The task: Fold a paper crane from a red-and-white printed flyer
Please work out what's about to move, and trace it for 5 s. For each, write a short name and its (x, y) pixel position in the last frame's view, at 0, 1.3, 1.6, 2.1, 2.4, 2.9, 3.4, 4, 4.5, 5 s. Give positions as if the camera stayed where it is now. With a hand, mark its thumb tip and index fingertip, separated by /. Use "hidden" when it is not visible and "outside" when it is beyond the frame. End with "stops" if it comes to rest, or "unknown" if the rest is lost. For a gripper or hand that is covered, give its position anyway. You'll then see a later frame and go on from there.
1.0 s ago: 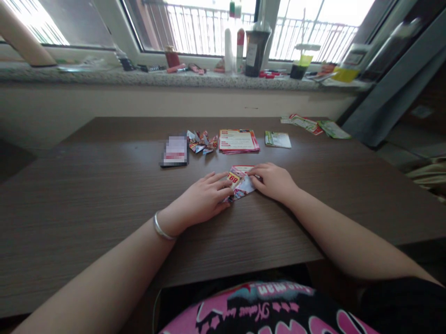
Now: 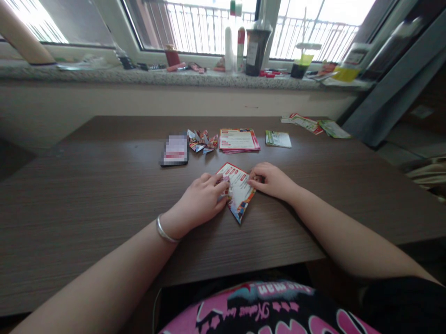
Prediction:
red-and-white printed flyer sheet with creases: (237, 190) (234, 188) (234, 188) (233, 187) (233, 178) (236, 175) (233, 175) (234, 176) (233, 173) (230, 173)
left hand: (229, 197)/(229, 187) (221, 195)/(226, 189) (217, 194)/(218, 191) (213, 197)/(214, 190) (212, 197)/(214, 189) (219, 182)/(211, 187) (221, 184)/(213, 162) (210, 184)/(216, 177) (214, 180)/(213, 160) (215, 184)/(222, 184)
right hand: (247, 183)/(249, 184) (249, 195)/(242, 187) (258, 193)/(245, 187) (256, 187)/(247, 188) (259, 185)/(253, 186) (253, 177)/(249, 173) (243, 183)/(245, 172) (255, 182)/(247, 170) (256, 175)/(249, 173) (252, 182)/(246, 183)

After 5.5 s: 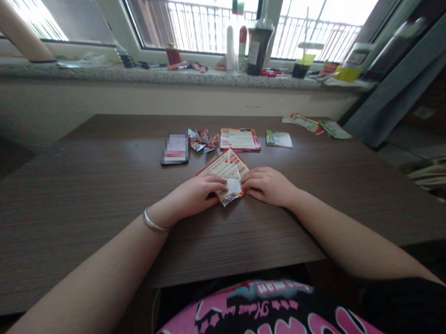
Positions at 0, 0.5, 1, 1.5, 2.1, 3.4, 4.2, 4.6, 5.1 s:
left hand: (220, 197)/(229, 195) (221, 209)/(224, 200) (229, 207)/(226, 199) (225, 192)/(221, 198) (225, 190)/(222, 193) (219, 184)/(220, 185) (223, 194)/(227, 185) (225, 194)/(227, 181) (228, 198)/(228, 179)
right hand: (248, 192)/(241, 192) (243, 197)/(239, 195) (243, 191)/(241, 192) (242, 194)/(243, 195) (243, 193)/(239, 194) (240, 190)/(237, 188) (244, 184)/(239, 183) stops

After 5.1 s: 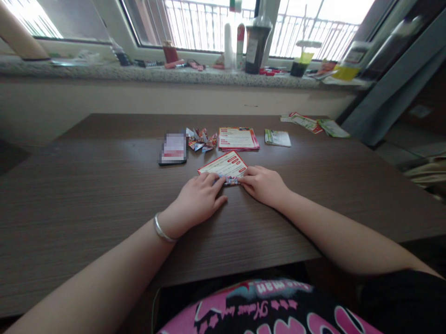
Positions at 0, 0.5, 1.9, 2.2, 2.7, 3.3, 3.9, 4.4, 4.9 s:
left hand: (227, 197)/(227, 178) (229, 198)/(232, 180) (235, 200)/(238, 184) (234, 199)/(238, 184) (234, 200)/(238, 183) (233, 201)/(237, 185) (233, 201)/(237, 184) (234, 200)/(237, 184) (223, 179)/(215, 156)
right hand: (242, 183)/(239, 183) (245, 184)/(240, 184) (252, 180)/(245, 182) (252, 181)/(245, 182) (247, 187)/(239, 186) (259, 181)/(255, 185) (268, 177)/(263, 182) (251, 182)/(244, 180) (248, 183)/(245, 179)

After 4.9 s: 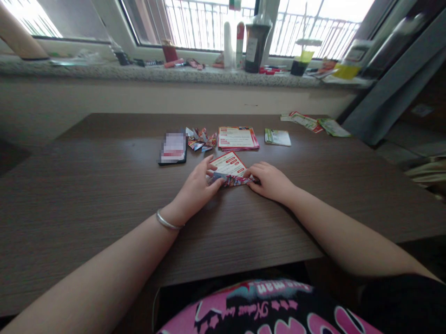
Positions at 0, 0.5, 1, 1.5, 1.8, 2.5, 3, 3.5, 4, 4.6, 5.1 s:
red-and-white printed flyer sheet with creases: (229, 170) (228, 170) (227, 167) (226, 166) (227, 167) (226, 168) (228, 168) (233, 184) (233, 191) (231, 183) (232, 176)
left hand: (223, 179)/(214, 156) (219, 179)/(224, 169) (223, 188)/(233, 186) (226, 190)/(234, 184) (221, 190)/(223, 187) (211, 189)/(211, 188) (214, 192)/(218, 182) (222, 196)/(218, 189) (225, 199)/(228, 187) (227, 213)/(227, 186) (225, 202)/(227, 182)
right hand: (248, 182)/(245, 179) (247, 183)/(238, 180) (245, 183)/(235, 183) (244, 183)/(235, 183) (245, 184)/(235, 183) (246, 184)/(236, 183) (254, 175)/(244, 169) (255, 173)/(245, 171) (251, 176)/(243, 177) (250, 182)/(241, 180) (244, 200)/(237, 186)

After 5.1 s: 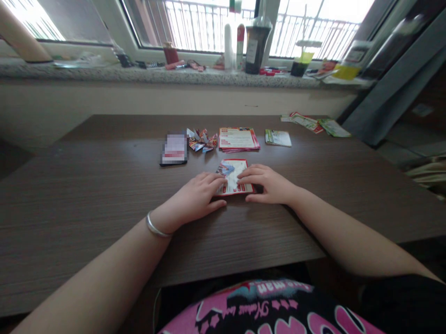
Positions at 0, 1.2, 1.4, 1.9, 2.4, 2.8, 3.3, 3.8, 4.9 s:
red-and-white printed flyer sheet with creases: (233, 177) (242, 176) (243, 175) (246, 177) (247, 179) stops
left hand: (226, 203)/(228, 183) (226, 195)/(231, 192) (226, 194)/(235, 193) (222, 194)/(234, 193) (220, 196)/(238, 186) (221, 195)/(239, 183) (222, 198)/(236, 190) (223, 197)/(236, 190) (229, 199)/(243, 192)
right hand: (245, 201)/(237, 186) (251, 191)/(251, 192) (249, 195)/(245, 196) (250, 192)/(248, 194) (248, 182)/(252, 184) (248, 177)/(255, 181) (248, 182)/(256, 182) (251, 178)/(257, 180) (252, 181)/(253, 179)

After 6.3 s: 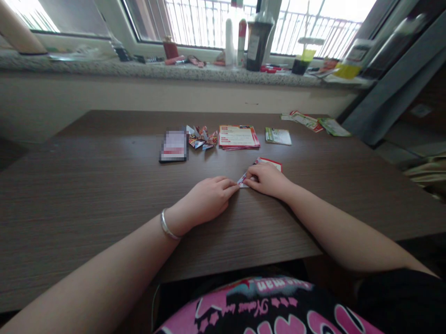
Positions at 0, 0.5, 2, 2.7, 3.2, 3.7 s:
right hand: (244, 181)/(249, 183) (244, 181)/(249, 182) (244, 182)/(249, 183) (242, 182)/(239, 183) (243, 188)/(237, 189) (248, 183)/(246, 184)

